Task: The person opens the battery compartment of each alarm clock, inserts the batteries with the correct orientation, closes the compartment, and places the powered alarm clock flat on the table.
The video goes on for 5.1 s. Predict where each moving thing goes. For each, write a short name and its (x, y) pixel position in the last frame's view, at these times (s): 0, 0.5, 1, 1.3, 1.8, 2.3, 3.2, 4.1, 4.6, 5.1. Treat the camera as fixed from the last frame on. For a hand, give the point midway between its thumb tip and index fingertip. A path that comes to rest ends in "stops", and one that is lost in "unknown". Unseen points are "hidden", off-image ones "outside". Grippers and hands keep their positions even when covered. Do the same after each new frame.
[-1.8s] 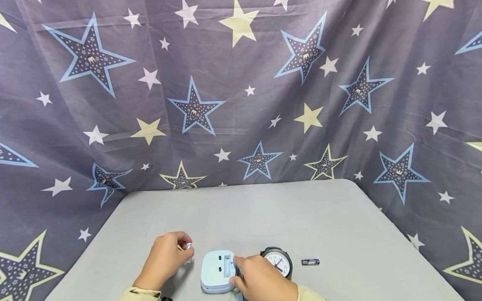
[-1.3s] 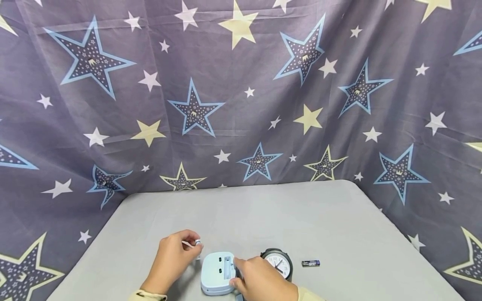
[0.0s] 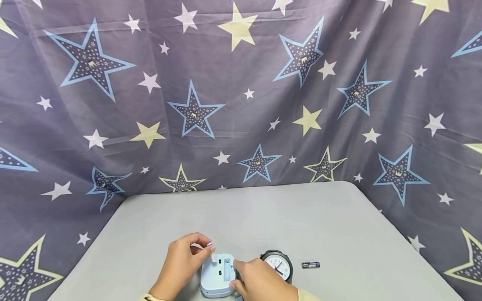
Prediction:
white battery: (212, 253) (217, 255) (219, 256) (220, 256) (221, 257) (224, 259) (226, 263) (226, 268) stops
left hand: (207, 245) (211, 247) (214, 248) (216, 248) (217, 249) (219, 250) (222, 254) (223, 258) stops

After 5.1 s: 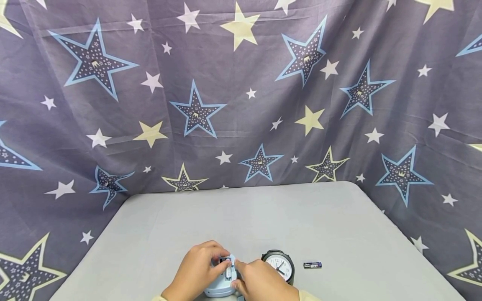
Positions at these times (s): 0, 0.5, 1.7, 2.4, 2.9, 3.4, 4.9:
left hand: (224, 258) (225, 257) (225, 258) (225, 264) (222, 273) stops

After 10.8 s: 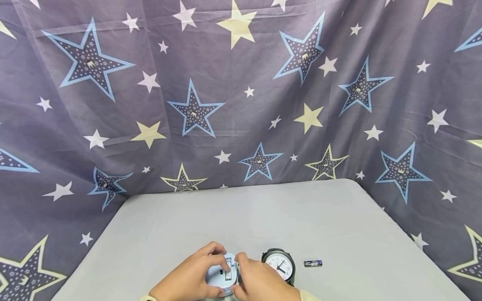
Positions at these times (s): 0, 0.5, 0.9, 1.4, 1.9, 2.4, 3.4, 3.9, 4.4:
light blue battery cover: hidden hidden hidden hidden hidden hidden (241, 290) (239, 284) (237, 278)
right hand: (228, 276) (227, 300) outside outside outside outside (236, 293) (235, 285) (233, 278)

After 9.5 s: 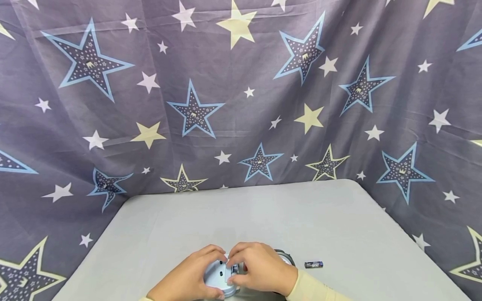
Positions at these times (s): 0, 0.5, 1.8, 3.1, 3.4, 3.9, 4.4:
left hand: (221, 278) (221, 278) (221, 277) (221, 277) (221, 277) (218, 273) (212, 271)
right hand: (222, 273) (222, 273) (229, 263) (229, 266) (229, 266) (232, 262) (256, 260)

